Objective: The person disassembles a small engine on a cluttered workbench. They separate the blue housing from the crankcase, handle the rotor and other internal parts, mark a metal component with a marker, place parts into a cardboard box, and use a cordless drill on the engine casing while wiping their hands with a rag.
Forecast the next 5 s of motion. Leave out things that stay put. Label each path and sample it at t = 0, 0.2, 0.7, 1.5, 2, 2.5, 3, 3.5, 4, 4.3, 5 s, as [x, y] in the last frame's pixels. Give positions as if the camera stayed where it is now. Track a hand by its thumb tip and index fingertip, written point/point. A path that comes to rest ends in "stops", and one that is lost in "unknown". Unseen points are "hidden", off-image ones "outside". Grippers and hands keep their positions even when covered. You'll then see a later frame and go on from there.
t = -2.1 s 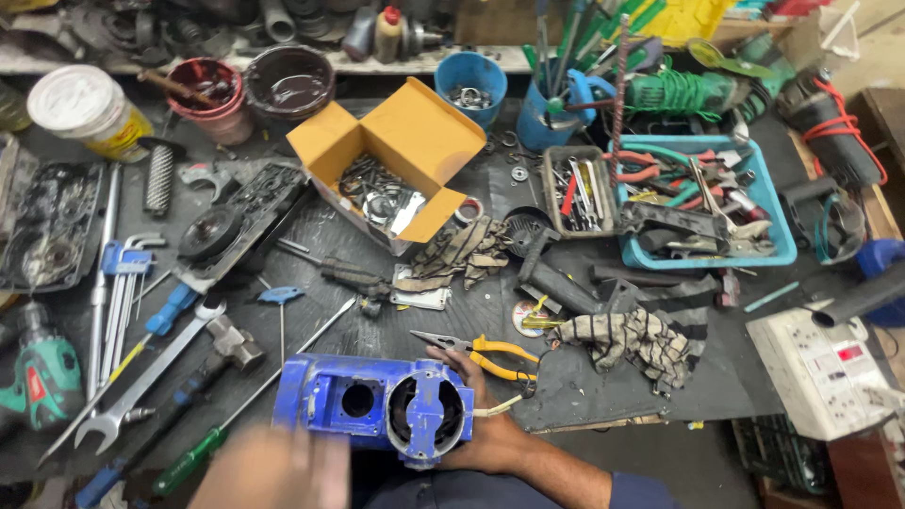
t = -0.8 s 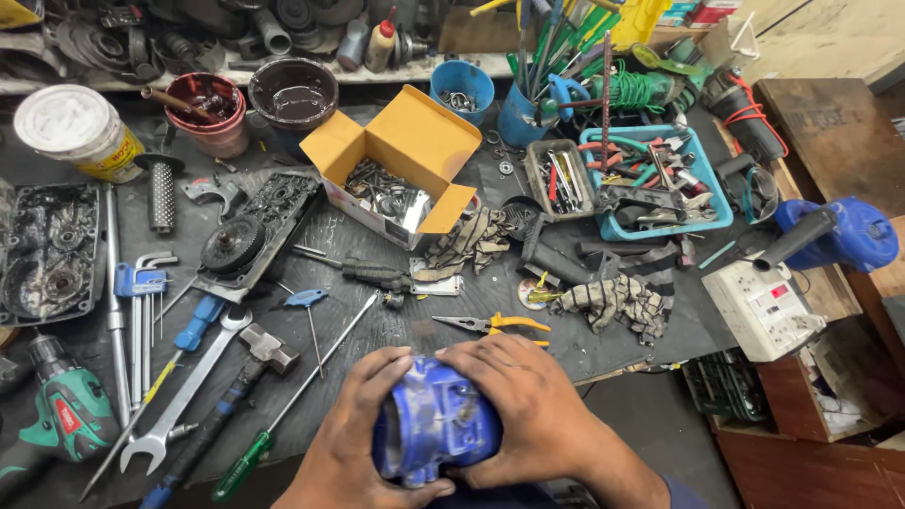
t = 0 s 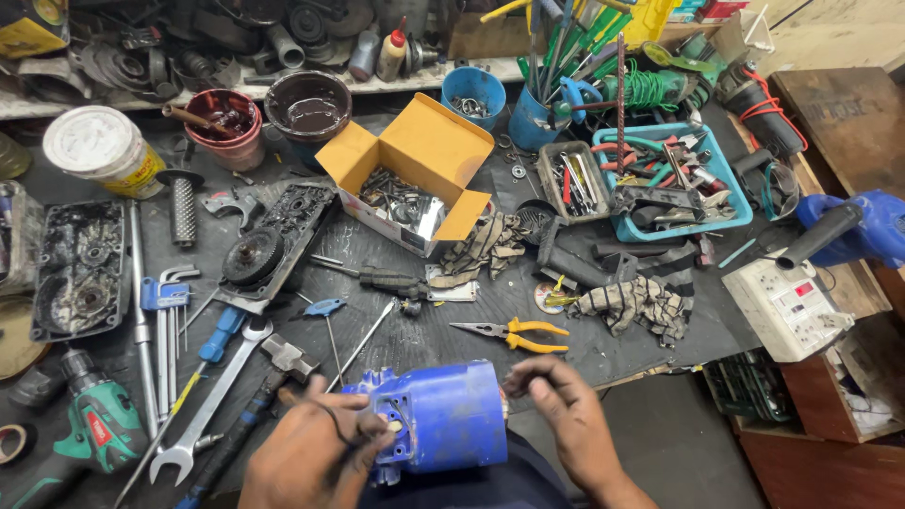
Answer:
blue motor housing: [436, 417] [433, 417] [434, 424] [441, 418] [443, 417] [434, 409] [373, 403] [381, 418] [416, 393] [409, 391] [414, 384]
cylindrical metal stator with wires: hidden [502, 412] [501, 413] [500, 406] [501, 394] [513, 401] [622, 356] [578, 359] [574, 359] [567, 358] [558, 383]
left hand: [382, 440]/[373, 427] [385, 457]/[394, 441] [392, 468]/[394, 436] [398, 437]/[411, 396] [422, 472]/[394, 372] [365, 421]/[387, 383] [339, 458]/[317, 374] [289, 449]/[292, 405] [348, 444]/[323, 396] [331, 453]/[309, 402] [535, 421]/[518, 357]
right hand: [525, 382]/[511, 368] [506, 440]/[491, 399] [502, 431]/[480, 412] [514, 419]/[486, 409] [506, 405]/[496, 376] [529, 414]/[523, 386] [655, 357]/[627, 342] [603, 362]/[579, 348] [587, 372]/[584, 340] [584, 370]/[572, 339] [602, 373]/[550, 363]

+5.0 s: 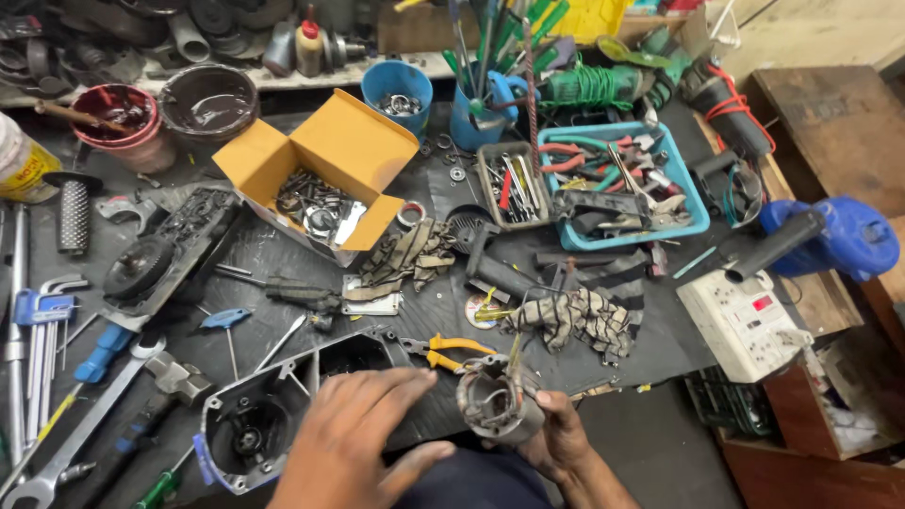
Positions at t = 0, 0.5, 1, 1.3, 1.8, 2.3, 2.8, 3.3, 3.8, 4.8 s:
cylindrical metal stator with wires: [496, 403] [482, 415] [473, 406] [487, 406] [487, 406] [496, 389] [514, 377] [512, 386] [508, 384] [502, 378]
left hand: [441, 454]/[423, 382] [449, 425]/[453, 406] [462, 416]/[467, 400] [464, 416]/[465, 393] [433, 462]/[439, 437] outside/[406, 483] [415, 485]/[417, 456] [505, 434]/[496, 407] [513, 409]/[505, 393] [513, 389]/[497, 341]
right hand: [542, 393]/[492, 380] [513, 397]/[476, 402] [493, 392]/[482, 376] [522, 412]/[501, 391] [506, 456]/[508, 388] [468, 406]/[515, 371] [502, 405]/[518, 357] [529, 419]/[531, 345] [521, 387]/[514, 365] [523, 383]/[528, 373]

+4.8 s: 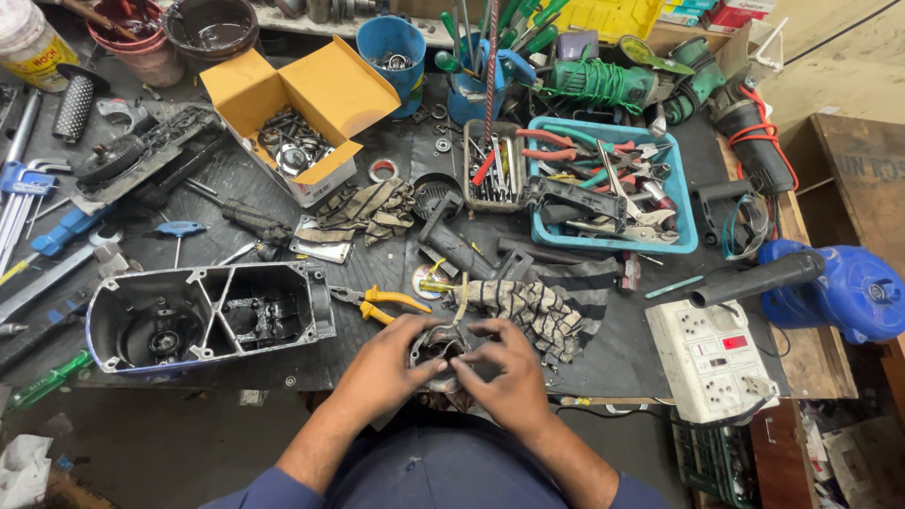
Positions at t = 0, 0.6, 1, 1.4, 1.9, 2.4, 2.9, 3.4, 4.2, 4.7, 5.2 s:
cylindrical metal stator with wires: [438, 355] [434, 364] [435, 362] [442, 363] [454, 366] [447, 361] [437, 363] [436, 364] [447, 362] [455, 355] hidden
beige rag with thin dark stripes: [526, 310] [526, 310] [526, 310] [526, 310] [526, 310] [526, 310] [526, 310] [526, 310] [526, 310] [495, 301] [495, 316]
left hand: [445, 368]/[442, 317] [425, 372]/[444, 342] [399, 420]/[427, 398] [427, 375]/[427, 357] [434, 378]/[435, 367] [427, 397]/[441, 372] [432, 402]/[427, 371] [428, 394]/[418, 335] [407, 391]/[408, 357] [411, 378]/[397, 311] [458, 341]/[476, 306]
right hand: [460, 366]/[468, 358] [453, 365]/[450, 359] [452, 386]/[434, 367] [445, 421]/[438, 368] [456, 402]/[472, 359] [450, 411]/[455, 378] [449, 405]/[455, 359] [445, 417]/[447, 363] [438, 400]/[475, 324] [507, 322]/[524, 287] [516, 335]/[541, 305]

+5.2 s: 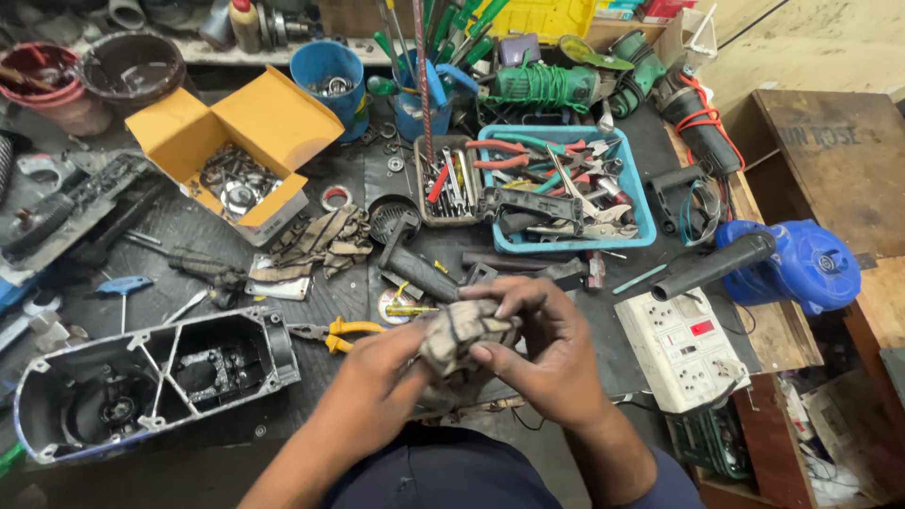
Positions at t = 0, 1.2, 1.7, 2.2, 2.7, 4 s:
cylindrical metal stator with wires: hidden [446, 417] [427, 406] [425, 394] [423, 382] hidden
beige rag with thin dark stripes: [464, 339] [442, 349] [422, 307] [453, 380] [333, 112] [453, 353]
left hand: [432, 367]/[446, 329] [459, 416]/[454, 372] [409, 310]/[405, 282] [458, 406]/[445, 358] [310, 66]/[342, 76] [442, 390]/[464, 353]
right hand: [488, 355]/[509, 323] [456, 441]/[466, 403] [441, 438]/[447, 413] [441, 426]/[443, 406] [435, 426]/[446, 394] [464, 386]/[466, 374]

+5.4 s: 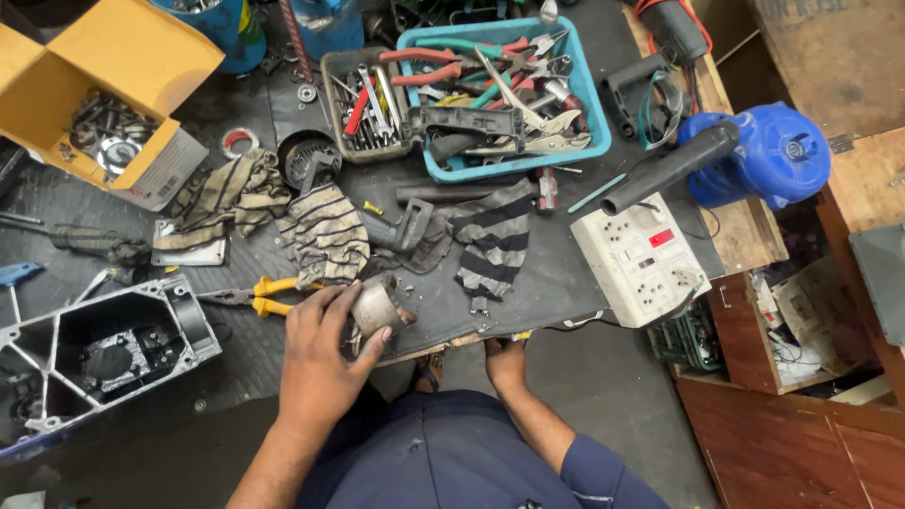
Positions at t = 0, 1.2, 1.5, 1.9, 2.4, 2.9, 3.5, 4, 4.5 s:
cylindrical metal stator with wires: [376, 308] [398, 323] [398, 325] [394, 318] [393, 320] [391, 321] [388, 318] [390, 315] [389, 308]
blue marker pen: hidden [348, 343] [354, 353] [357, 344] [349, 329] [347, 324] [352, 333] [363, 334] [364, 344]
left hand: [384, 337]/[350, 287] [378, 342]/[373, 318] [389, 343]/[376, 324] [390, 336]/[384, 318] [384, 324]/[377, 308] [382, 322]/[375, 306] [387, 331]/[380, 315] [392, 333]/[387, 314] [397, 336]/[389, 317]
right hand: [482, 318]/[488, 315] [414, 371]/[412, 280] [410, 366]/[405, 287] [404, 360]/[399, 293] [398, 358]/[393, 289] [397, 358]/[390, 286] [400, 356]/[391, 286] [398, 352]/[392, 284] [397, 350]/[390, 280]

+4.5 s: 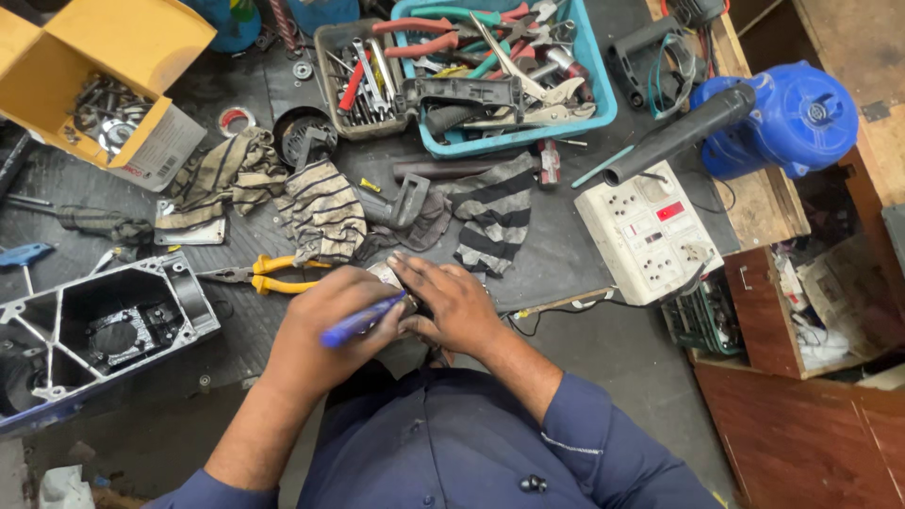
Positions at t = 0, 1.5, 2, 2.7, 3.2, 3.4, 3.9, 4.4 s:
cylindrical metal stator with wires: [390, 287] [379, 306] [379, 306] [394, 305] [392, 360] [357, 395] [239, 480] [172, 430]
blue marker pen: [362, 321] [447, 382] [453, 378] hidden hidden hidden hidden hidden
left hand: [395, 313]/[387, 294] [459, 391]/[461, 358] [465, 381]/[474, 352] [412, 343]/[373, 286] [407, 390]/[359, 336] [371, 437]/[302, 398] [192, 503]/[186, 457] [131, 486]/[85, 432]
right hand: [400, 329]/[391, 259] [501, 337]/[484, 329] [498, 342]/[485, 340] [527, 342]/[528, 345] [466, 350]/[457, 342] [411, 390]/[394, 363] outside/[202, 478] [175, 477]/[145, 407]

